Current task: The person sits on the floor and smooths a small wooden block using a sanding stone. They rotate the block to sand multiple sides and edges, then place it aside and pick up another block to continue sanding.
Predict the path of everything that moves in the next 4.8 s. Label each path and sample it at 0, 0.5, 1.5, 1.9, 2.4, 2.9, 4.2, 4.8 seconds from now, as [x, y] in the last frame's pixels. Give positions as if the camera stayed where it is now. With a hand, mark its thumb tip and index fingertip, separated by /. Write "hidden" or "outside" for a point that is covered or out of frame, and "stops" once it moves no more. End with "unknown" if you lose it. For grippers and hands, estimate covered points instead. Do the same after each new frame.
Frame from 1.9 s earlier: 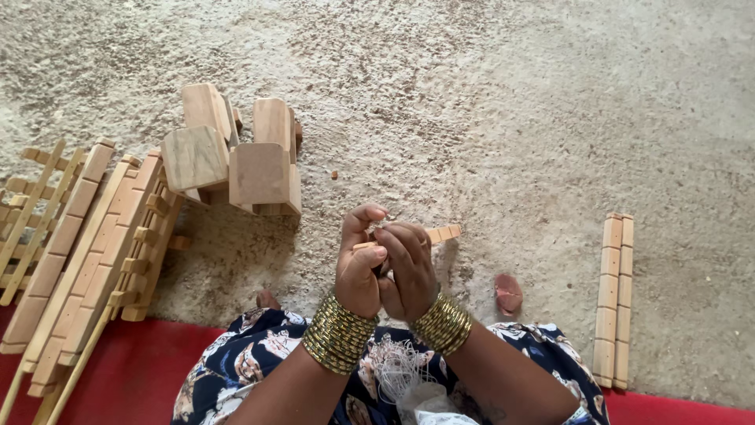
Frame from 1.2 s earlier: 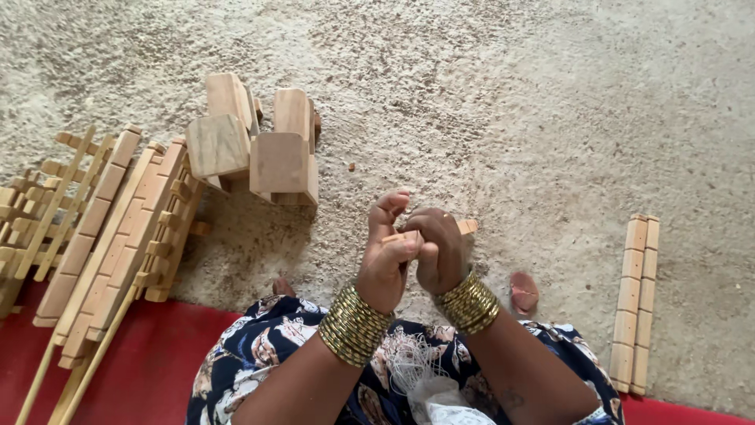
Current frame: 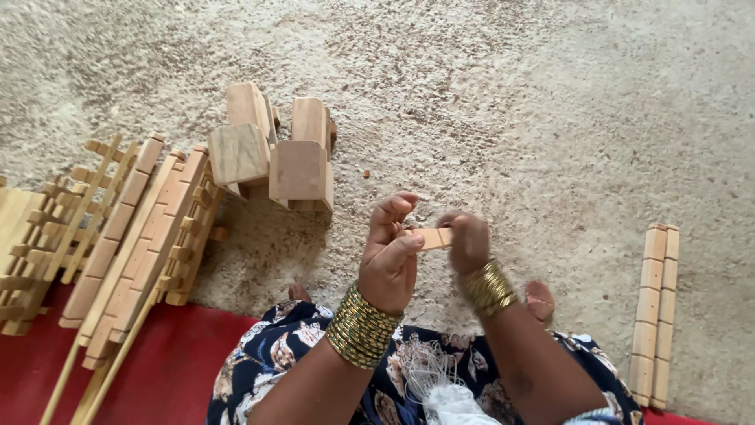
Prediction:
grooved wooden stick: [439, 237] [434, 240] [435, 236] [457, 237] [449, 244] [451, 243] hidden [456, 245]
left hand: [414, 240]/[405, 206] [398, 247]/[398, 214] [389, 213]/[401, 202] [413, 226]/[427, 214] [431, 247]/[444, 212] [439, 224]/[450, 201] [486, 284]/[493, 274] [439, 243]/[451, 233]
right hand: [459, 217]/[435, 225] [451, 212]/[438, 231] [481, 207]/[461, 217] [415, 244]/[407, 220] [483, 208]/[458, 219] [449, 213]/[432, 227] [466, 265]/[453, 257] [456, 238]/[462, 215]

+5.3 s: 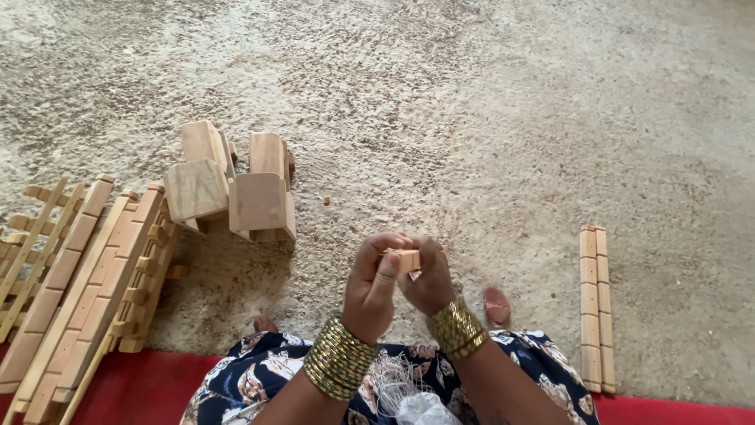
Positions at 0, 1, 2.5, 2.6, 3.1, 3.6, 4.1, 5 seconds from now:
grooved wooden stick: [410, 259] [404, 252] [397, 249] [399, 250] [393, 250] [392, 252] [395, 251] [386, 252]
small brown sandpaper piece: hidden hidden hidden [428, 249] [413, 249] [397, 248] [413, 253] [392, 260]
left hand: [396, 254]/[408, 248] [378, 246]/[388, 239] [358, 243]/[366, 238] [367, 245]/[377, 242] [357, 243]/[366, 239] [359, 245]/[367, 241] [355, 244]/[363, 239] [348, 245]/[358, 241]
right hand: [398, 257]/[404, 243] [422, 256]/[413, 226] [425, 251]/[410, 234] [431, 249]/[420, 231] [418, 253]/[398, 228] [412, 255]/[398, 231] [410, 243]/[402, 228] [401, 255]/[387, 237]

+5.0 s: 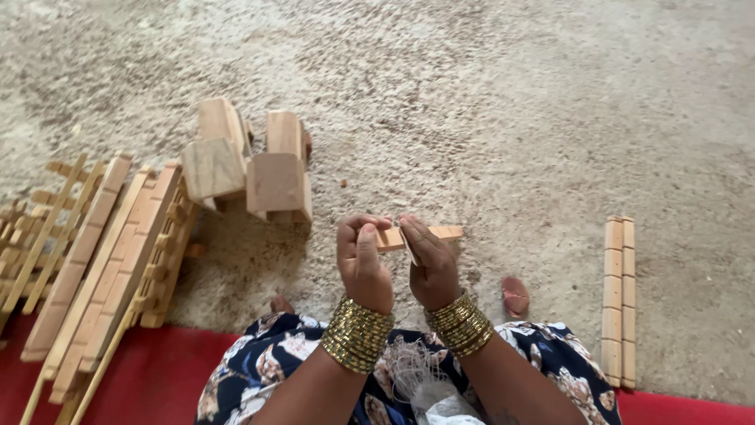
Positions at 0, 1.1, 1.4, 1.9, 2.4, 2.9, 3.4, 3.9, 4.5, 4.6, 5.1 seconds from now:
grooved wooden stick: [405, 237] [402, 244] [404, 244] [414, 246] [416, 250] [431, 249] [406, 259] [412, 246] [405, 248] [403, 247] [399, 244]
small brown sandpaper piece: [408, 246] hidden hidden hidden hidden [417, 257] [420, 249] [422, 241] [431, 250] stops
left hand: [366, 229]/[376, 225] [361, 242]/[355, 238] [360, 244]/[354, 243] [371, 246]/[383, 233] [362, 254]/[369, 237] [393, 254]/[391, 249] [397, 249]/[391, 243] [402, 228]/[399, 230] [366, 232]/[386, 234] [376, 235]/[392, 238] [354, 225]/[371, 229]
right hand: [418, 241]/[404, 221] [421, 233]/[407, 228] [421, 234]/[410, 223] [406, 248]/[385, 226] [395, 248]/[380, 237] [427, 258]/[409, 237] [417, 254]/[405, 232] [434, 245]/[422, 220] [439, 251]/[429, 227] [428, 247]/[416, 225] [435, 246]/[426, 221]

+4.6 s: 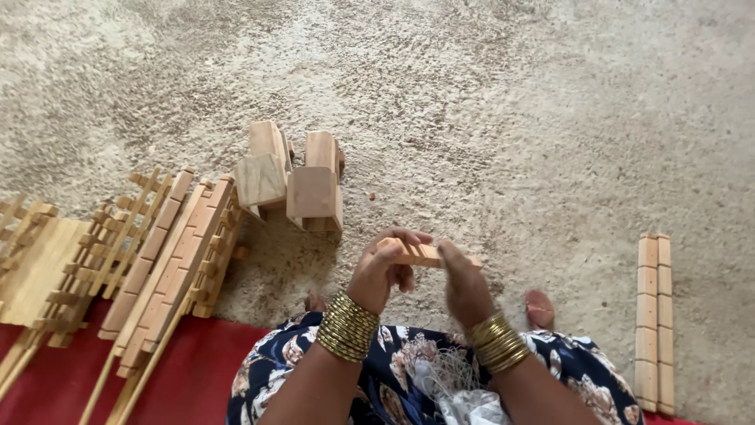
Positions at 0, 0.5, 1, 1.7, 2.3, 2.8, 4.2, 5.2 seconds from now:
left hand: [399, 241]/[415, 245] [379, 231]/[396, 237] [374, 229]/[393, 233] [371, 230]/[376, 223] [407, 252]/[414, 242] stops
right hand: [452, 260]/[441, 237] [460, 259]/[451, 234] [468, 268]/[464, 248] [472, 275]/[467, 278] [468, 260]/[456, 243] [465, 247]/[462, 247] [459, 253]/[458, 251] [455, 245]/[453, 240]

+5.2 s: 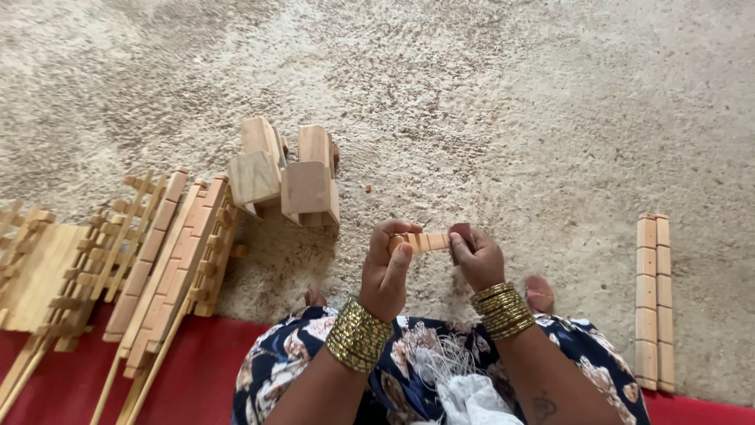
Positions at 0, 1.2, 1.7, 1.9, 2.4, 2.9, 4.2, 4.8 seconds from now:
grooved wooden stick: [428, 241] [453, 243] [460, 247] [456, 259] [428, 242] [412, 232] [419, 231] [429, 251]
small brown sandpaper piece: [460, 238] [494, 280] [508, 281] [520, 280] [493, 276] [478, 265] [455, 243] hidden
left hand: [406, 244]/[409, 228] [457, 244]/[436, 234] [472, 254]/[461, 233] [467, 270]/[469, 246] [410, 247]/[411, 233] [361, 222]/[385, 215] [390, 225]/[400, 213] [413, 236]/[421, 242]
right hand: [454, 234]/[451, 229] [491, 287]/[483, 283] [499, 279]/[492, 270] [510, 277]/[507, 265] [489, 272]/[499, 269] [477, 259]/[475, 251] [464, 254]/[455, 231] [453, 248]/[445, 223]

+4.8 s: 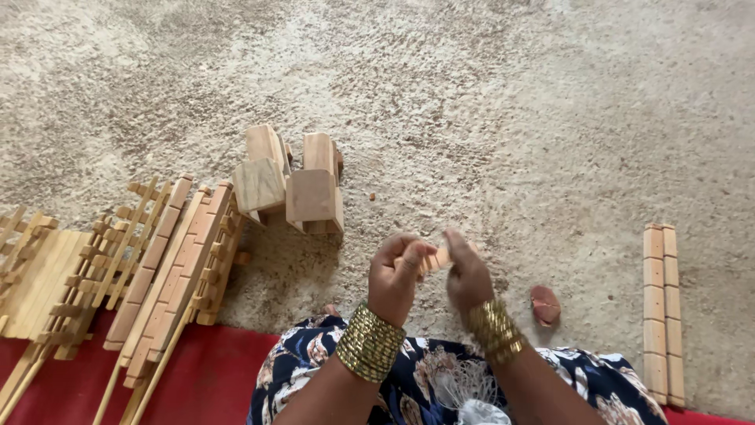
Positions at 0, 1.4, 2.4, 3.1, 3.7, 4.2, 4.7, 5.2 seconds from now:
grooved wooden stick: [434, 260] [425, 259] [408, 252] [417, 251] [420, 251] [424, 261] [438, 256] [428, 268]
left hand: [419, 245]/[426, 250] [367, 256]/[384, 273] [346, 245]/[355, 250] [355, 236]/[382, 240] [370, 238]/[392, 226] [399, 255]/[413, 243] [410, 265]/[416, 255] [426, 271]/[429, 269]
right hand: [457, 257]/[450, 231] [424, 263]/[411, 247] [420, 256]/[407, 239] [400, 277]/[388, 251] [407, 262]/[396, 245] [458, 249]/[437, 248] [427, 273]/[406, 249] [451, 251]/[426, 252]

